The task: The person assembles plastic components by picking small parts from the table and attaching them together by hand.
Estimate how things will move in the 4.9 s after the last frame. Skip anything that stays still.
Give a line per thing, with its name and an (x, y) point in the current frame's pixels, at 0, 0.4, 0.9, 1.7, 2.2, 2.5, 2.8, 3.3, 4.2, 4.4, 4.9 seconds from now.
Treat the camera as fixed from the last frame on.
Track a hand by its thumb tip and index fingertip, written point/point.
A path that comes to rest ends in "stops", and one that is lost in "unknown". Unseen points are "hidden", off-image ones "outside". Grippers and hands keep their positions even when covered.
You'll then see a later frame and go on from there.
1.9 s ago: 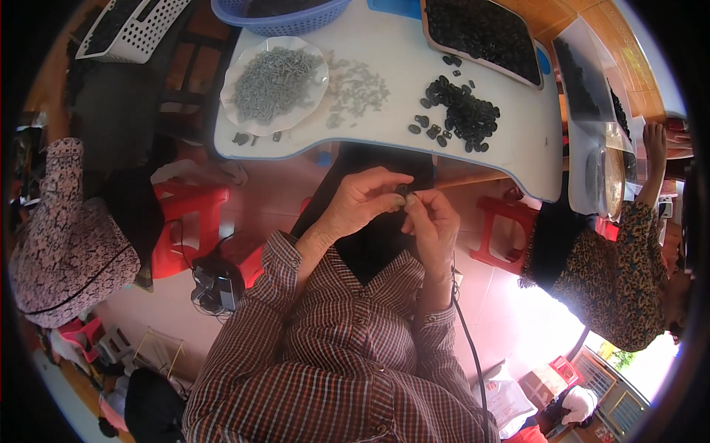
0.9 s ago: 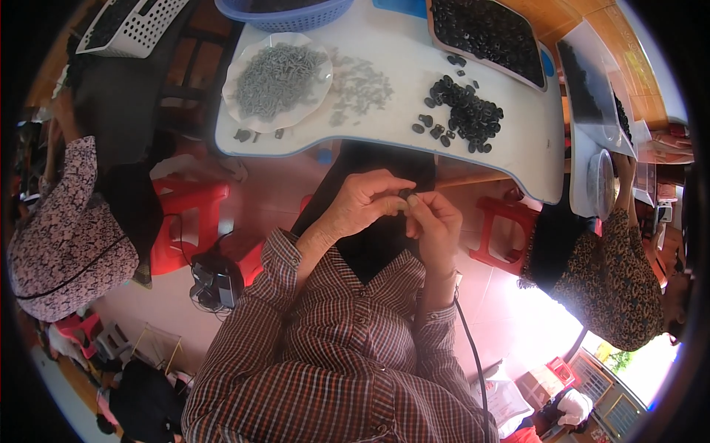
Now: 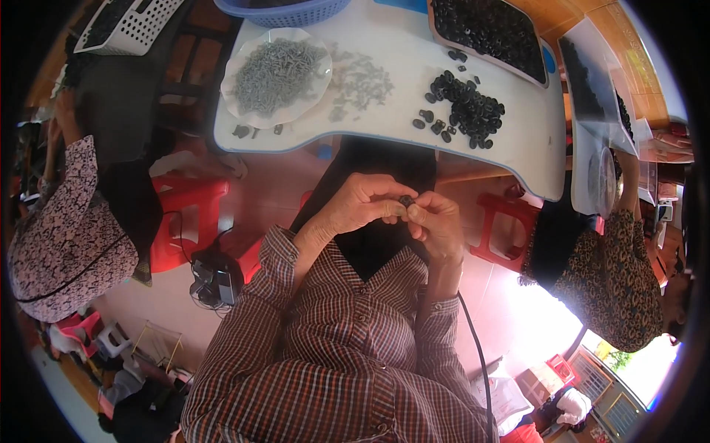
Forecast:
black plastic clip assembly: (406, 200) (405, 205) (406, 198) (402, 191) (393, 175) (342, 47) hidden hidden hidden hidden hidden
left hand: (404, 209)/(413, 195) (404, 214)/(412, 204) (406, 208)/(414, 192) (401, 201)/(408, 184) (395, 182)/(399, 170) (352, 55)/(348, 45) (358, 22)/(347, 13) (422, 112)/(424, 108) (417, 116)/(420, 110) (415, 116)/(416, 110) (416, 130)/(417, 124)
right hand: (413, 204)/(413, 206) (411, 208)/(413, 212) (414, 199)/(410, 204) (412, 195)/(406, 199) (408, 190)/(402, 197) (400, 193)/(396, 198) (404, 190)/(401, 194) stops

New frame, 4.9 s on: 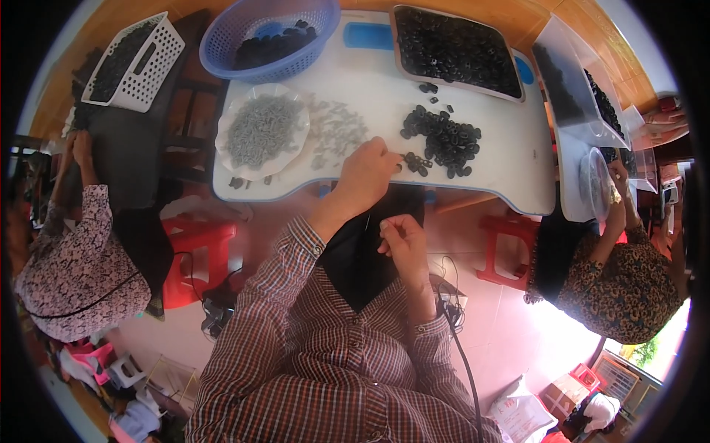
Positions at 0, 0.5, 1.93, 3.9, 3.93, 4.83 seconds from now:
small black plastic base piece: hidden hidden (383, 207) (387, 191) (387, 191) (377, 204)
left hand: (394, 167)/(395, 161) (392, 185)/(389, 177) (375, 210)/(381, 199) (379, 187)/(385, 186) (378, 188)/(384, 187) (372, 204)/(376, 205)
right hand: (384, 222)/(385, 225) (399, 208)/(398, 208) (389, 215)/(389, 208) (394, 192)/(394, 186) (393, 193)/(393, 187) (383, 207)/(381, 203)

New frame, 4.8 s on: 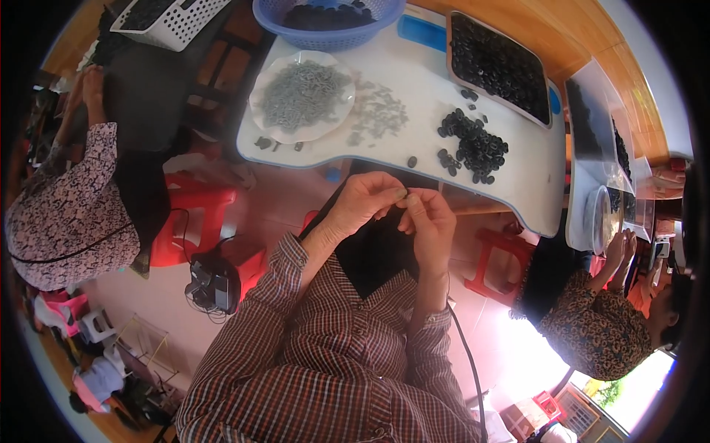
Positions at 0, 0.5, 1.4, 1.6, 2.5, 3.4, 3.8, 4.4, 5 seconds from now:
left hand: (401, 192)/(404, 194) (393, 176)/(394, 169) (374, 160)/(379, 148) (380, 164)/(383, 151) (381, 167)/(384, 161) (403, 200)/(403, 197) (401, 196)/(403, 199) (395, 185)/(400, 192) (397, 186)/(401, 196)

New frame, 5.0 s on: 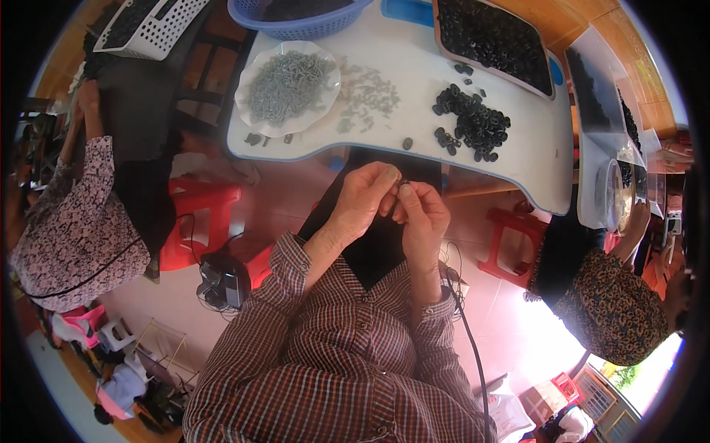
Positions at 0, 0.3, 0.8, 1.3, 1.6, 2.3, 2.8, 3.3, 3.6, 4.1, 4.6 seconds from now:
small black plastic base piece: (404, 183) (404, 181) (405, 181) (405, 184) (401, 184) (403, 184) (406, 184) (408, 183) (407, 184) (412, 181) (424, 183)
left hand: (393, 170)/(398, 180) (393, 169)/(398, 181) (396, 172)/(399, 180) (399, 178)/(399, 183) (395, 174)/(395, 179) (394, 178)/(394, 181) (399, 180)/(396, 184) (398, 179)/(397, 182) (398, 180)/(398, 183) (399, 173)/(399, 175) (411, 152)/(403, 144)
right hand: (407, 188)/(402, 188) (408, 188)/(402, 187) (408, 186)/(404, 187) (405, 191)/(404, 192) (404, 190)/(401, 189) (411, 189)/(403, 193) (409, 189)/(403, 192) (414, 187)/(407, 186) (413, 186)/(405, 189) (420, 186)/(411, 186) (428, 185)/(421, 186)

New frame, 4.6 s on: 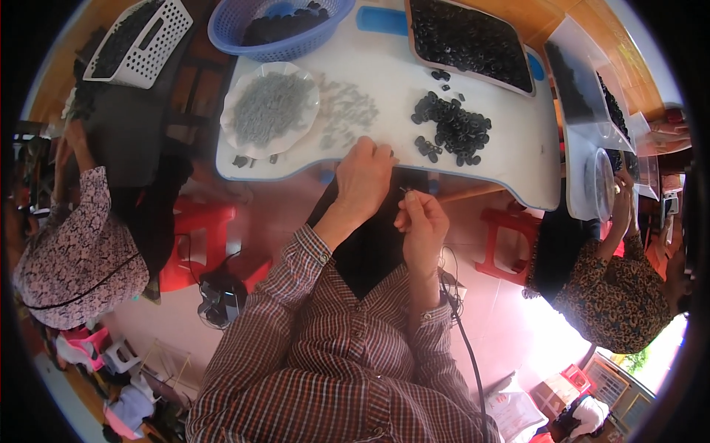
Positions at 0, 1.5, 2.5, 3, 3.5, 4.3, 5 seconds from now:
small black plastic base piece: (408, 192) hidden (404, 201) (403, 200) (400, 200) stops
left hand: (394, 162)/(386, 155) (385, 197)/(398, 176) (393, 204)/(400, 180) (394, 205)/(402, 183) (394, 208)/(401, 188) (393, 210)/(402, 190) (393, 211)/(402, 193)

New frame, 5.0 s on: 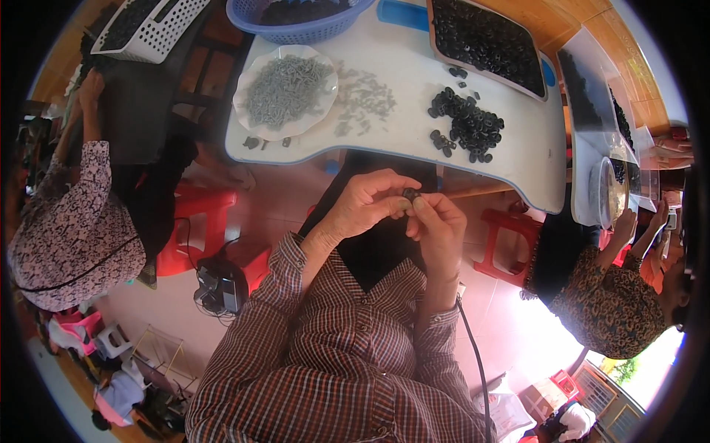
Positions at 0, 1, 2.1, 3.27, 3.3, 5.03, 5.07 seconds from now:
black oval plastic cap: (410, 194) (409, 198) (405, 213) (332, 30) (323, 16) hidden hidden
small black plastic base piece: (412, 196) (410, 201) (405, 214) (332, 30) (323, 16) hidden hidden
left hand: (405, 202)/(416, 185) (407, 209)/(417, 192) (401, 219)/(412, 206) (347, 48)/(340, 35) (338, 32)/(329, 20) (389, 133)/(388, 131) (391, 132)/(389, 130)
right hand: (421, 201)/(415, 201) (420, 201)/(416, 206) (411, 214)/(411, 217) (397, 203)/(392, 206) (396, 203)/(390, 205) (452, 155)/(455, 153) (451, 154)/(453, 152)

